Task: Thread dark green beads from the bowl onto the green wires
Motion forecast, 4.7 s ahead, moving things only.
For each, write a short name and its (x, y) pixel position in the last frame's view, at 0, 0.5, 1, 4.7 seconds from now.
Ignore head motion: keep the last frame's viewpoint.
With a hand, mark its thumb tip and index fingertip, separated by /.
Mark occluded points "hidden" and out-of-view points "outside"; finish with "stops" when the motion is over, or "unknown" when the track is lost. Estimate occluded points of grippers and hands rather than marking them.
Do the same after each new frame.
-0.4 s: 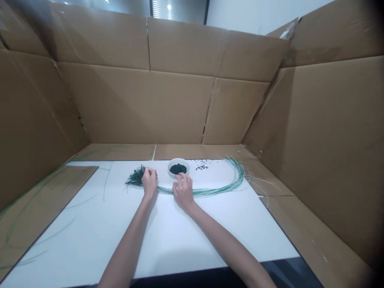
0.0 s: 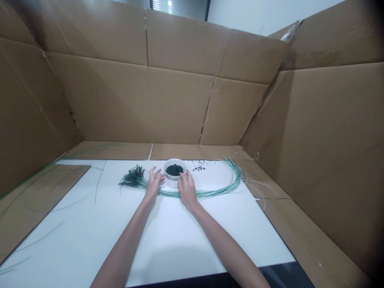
white bowl of dark green beads: (175, 169) (170, 171) (170, 165) (165, 168)
left hand: (162, 174)/(156, 167) (165, 175)/(164, 169) (163, 172)/(160, 163) (173, 180)/(153, 164)
right hand: (181, 180)/(180, 173) (179, 182)/(176, 177) (178, 183)/(176, 174) (175, 191)/(174, 176)

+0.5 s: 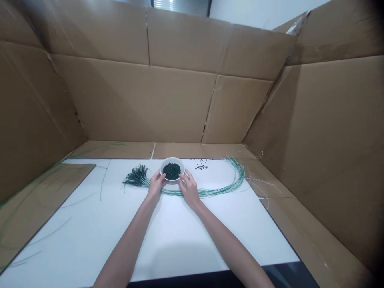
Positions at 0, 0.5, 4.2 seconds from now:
left hand: (167, 174)/(166, 168) (165, 171)/(162, 162) (176, 179)/(156, 163)
right hand: (181, 180)/(178, 176) (180, 182)/(178, 173) (177, 189)/(176, 175)

